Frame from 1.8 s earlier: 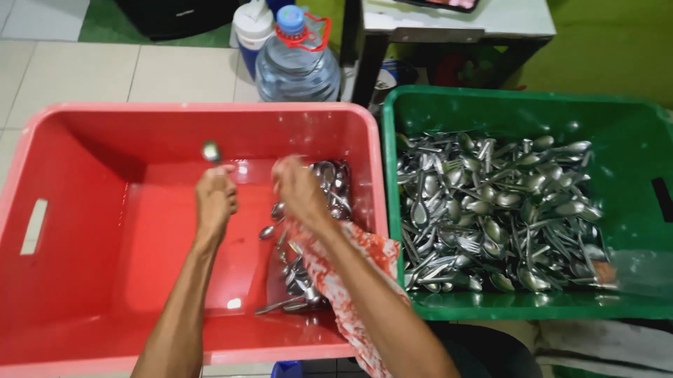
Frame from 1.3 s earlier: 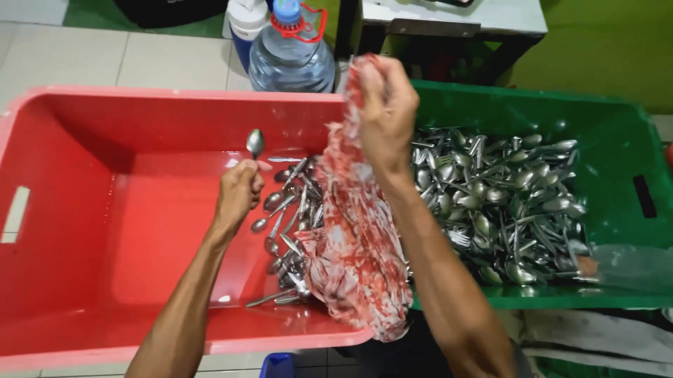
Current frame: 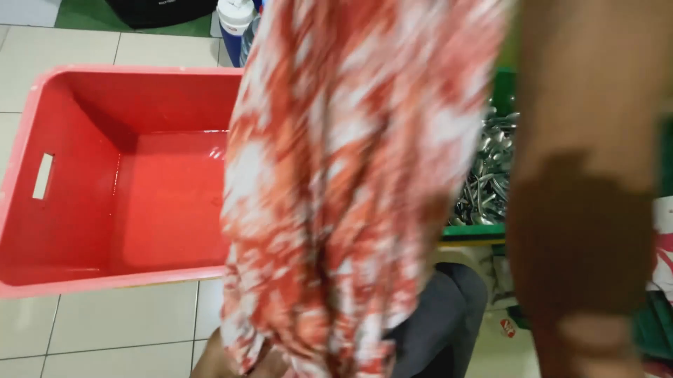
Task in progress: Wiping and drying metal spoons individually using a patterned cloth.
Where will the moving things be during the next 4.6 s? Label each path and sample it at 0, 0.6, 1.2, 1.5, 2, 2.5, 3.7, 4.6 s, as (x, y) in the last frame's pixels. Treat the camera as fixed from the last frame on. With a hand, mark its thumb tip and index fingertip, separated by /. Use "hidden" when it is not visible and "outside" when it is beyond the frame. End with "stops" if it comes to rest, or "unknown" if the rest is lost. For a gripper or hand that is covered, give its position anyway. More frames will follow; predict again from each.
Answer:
red and white patterned cloth: (352, 178) (303, 226) (290, 257) (294, 260) (297, 253) (293, 263) (299, 234) (279, 225)
small metal spoon: hidden (203, 219) (276, 162) (272, 165) (284, 149) (280, 185) hidden hidden
left hand: (312, 298)/(318, 266) (216, 231)/(221, 253) (263, 162)/(274, 193) (261, 160)/(264, 166) (281, 161)/(286, 170) (285, 138)/(305, 139) (278, 98)/(274, 91) (239, 158)/(250, 161)
right hand: outside (340, 101)/(339, 99) (290, 134)/(285, 125) (283, 154)/(284, 149) (300, 139)/(292, 126) (276, 162)/(284, 173) (300, 131)/(291, 127) (294, 162)/(286, 153)

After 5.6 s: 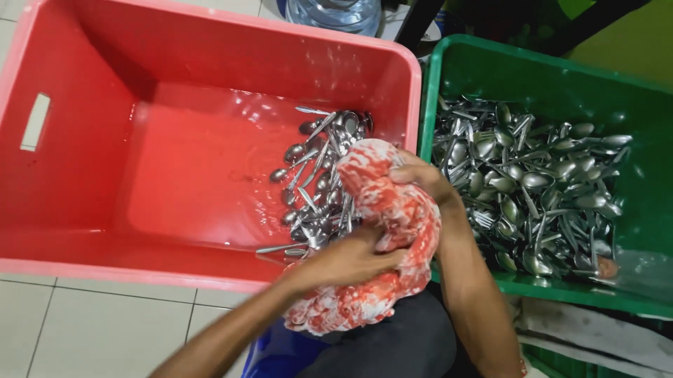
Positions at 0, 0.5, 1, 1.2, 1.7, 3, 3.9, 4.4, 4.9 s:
red and white patterned cloth: (384, 236) (371, 250) (374, 253) (376, 254) (347, 268) (339, 275) (335, 271) stops
large metal spoon: hidden hidden hidden (291, 126) (291, 140) (292, 107) (324, 141) stops
left hand: (417, 252)/(392, 251) (294, 151)/(283, 151) (275, 148)/(274, 159) (272, 136)/(270, 132) (266, 100)/(266, 118) (303, 117)/(318, 131) (312, 162)/(316, 167) (297, 149)/(306, 149) (312, 164)/(317, 169)
right hand: (384, 179)/(361, 151) (372, 176)/(354, 160) (364, 174)/(347, 158) (368, 148)/(357, 149) (346, 166)/(355, 140) (319, 177)/(329, 149) (341, 160)/(349, 140) (356, 152)/(368, 133) (353, 151)/(350, 126)

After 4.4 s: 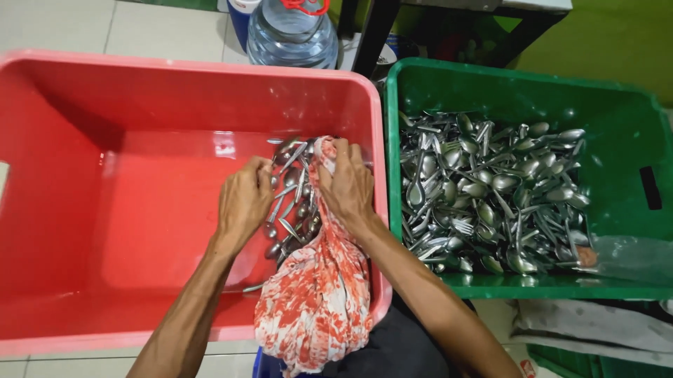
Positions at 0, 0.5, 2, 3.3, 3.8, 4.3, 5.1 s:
red and white patterned cloth: (319, 283) (317, 285) (314, 288) (313, 290) (320, 276) (317, 279) (142, 336)
large metal spoon: (290, 164) (289, 165) (293, 214) (285, 184) (266, 208) (296, 208) (352, 165)
left hand: (264, 173)/(274, 171) (281, 186)/(287, 189) (278, 155)/(299, 145) (281, 156)/(301, 139) (273, 151)/(308, 144) (291, 157)/(299, 145) (42, 301)/(72, 234)
right hand: (323, 168)/(332, 149) (319, 168)/(313, 145) (296, 179)/(292, 155) (306, 174)/(300, 145) (333, 160)/(327, 157) (320, 167)/(330, 158) (359, 183)/(354, 186)

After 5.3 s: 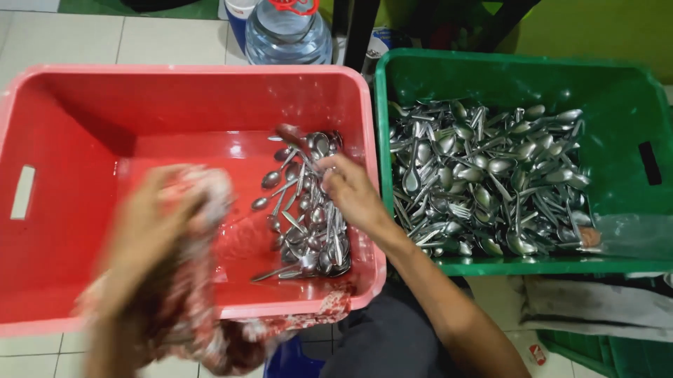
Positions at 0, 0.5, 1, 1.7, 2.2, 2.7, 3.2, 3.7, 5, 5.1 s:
red and white patterned cloth: (189, 278) (182, 269) (187, 263) (237, 247) (232, 271) (185, 265) (247, 237) (230, 223) (183, 207) (180, 199)
large metal spoon: (307, 152) (240, 170) (273, 168) (266, 164) (281, 171) (277, 166) (272, 161) hidden hidden hidden
left hand: (199, 191)/(188, 175) (220, 156)/(213, 159) (213, 154)/(215, 153) (246, 175)/(284, 173) (284, 202)/(285, 184) (254, 176)/(257, 162) (256, 159)/(275, 160) (198, 157)/(212, 154) (146, 156)/(146, 145) (144, 154)/(144, 143)
right hand: (328, 182)/(311, 172) (247, 200)/(250, 174) (292, 187)/(280, 193) (279, 187)/(274, 201) (285, 164)/(295, 150) (334, 136)/(321, 141) (289, 152)/(288, 156) (457, 124)/(424, 131) (296, 149)/(301, 151) (292, 141)/(300, 148)

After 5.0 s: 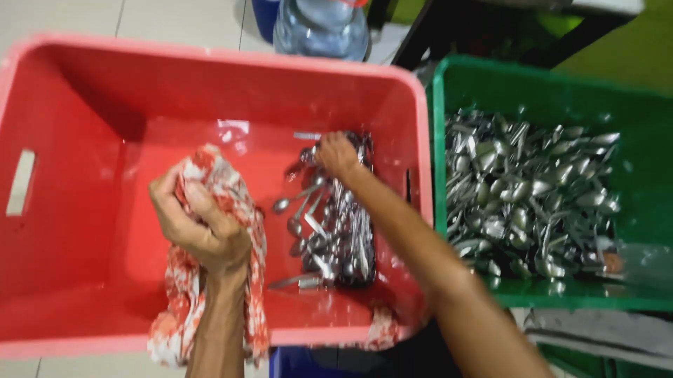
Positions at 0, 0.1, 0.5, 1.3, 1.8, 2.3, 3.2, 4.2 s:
red and white patterned cloth: (226, 247) (223, 237) (237, 241) (242, 246) (243, 287) (225, 296) (251, 266) (263, 281)
large metal spoon: hidden hidden hidden hidden (280, 200) (283, 209) (286, 205) (292, 175)
left hand: (188, 185)/(184, 166) (187, 183)/(183, 164) (186, 185)/(186, 164) (193, 181)/(192, 166) (262, 189)/(243, 181) (264, 194)/(252, 186) (236, 184)/(239, 164) (276, 196)/(277, 181)
right hand: (319, 154)/(323, 157) (317, 147)/(324, 155) (385, 129)/(398, 147) (343, 167)/(342, 161) (287, 233)/(276, 226) (296, 257)/(282, 238) (316, 226)/(305, 245) (304, 205)/(294, 227)

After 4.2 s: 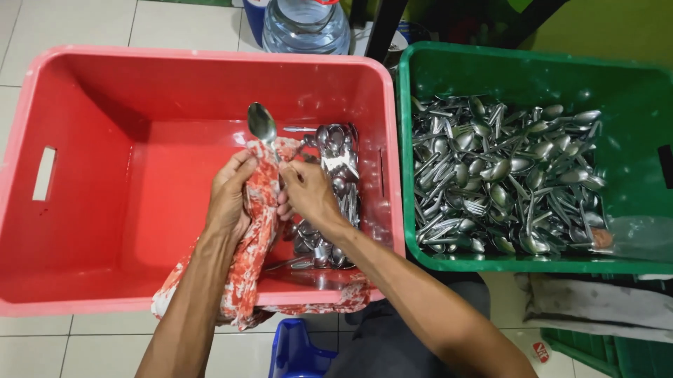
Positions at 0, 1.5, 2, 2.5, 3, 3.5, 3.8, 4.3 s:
red and white patterned cloth: (252, 236) (262, 256) (260, 256) (250, 248) (259, 229) (252, 229) (256, 231) (217, 255)
large metal spoon: (270, 143) (297, 154) (303, 143) (278, 168) (328, 144) (296, 157) (299, 138) (264, 176)
left hand: (258, 161)/(260, 152) (294, 184)/(300, 176) (302, 188)/(308, 179) (259, 157)/(271, 148) (265, 172)/(261, 183) (244, 174)/(256, 160) (265, 174)/(264, 182) (251, 180)/(241, 170)
right hand: (282, 168)/(276, 188) (307, 139)/(306, 157) (298, 143)/(290, 162) (276, 179)/(280, 178) (299, 156)/(307, 163) (273, 178)/(286, 191) (295, 167)/(299, 164) (262, 210)/(256, 189)

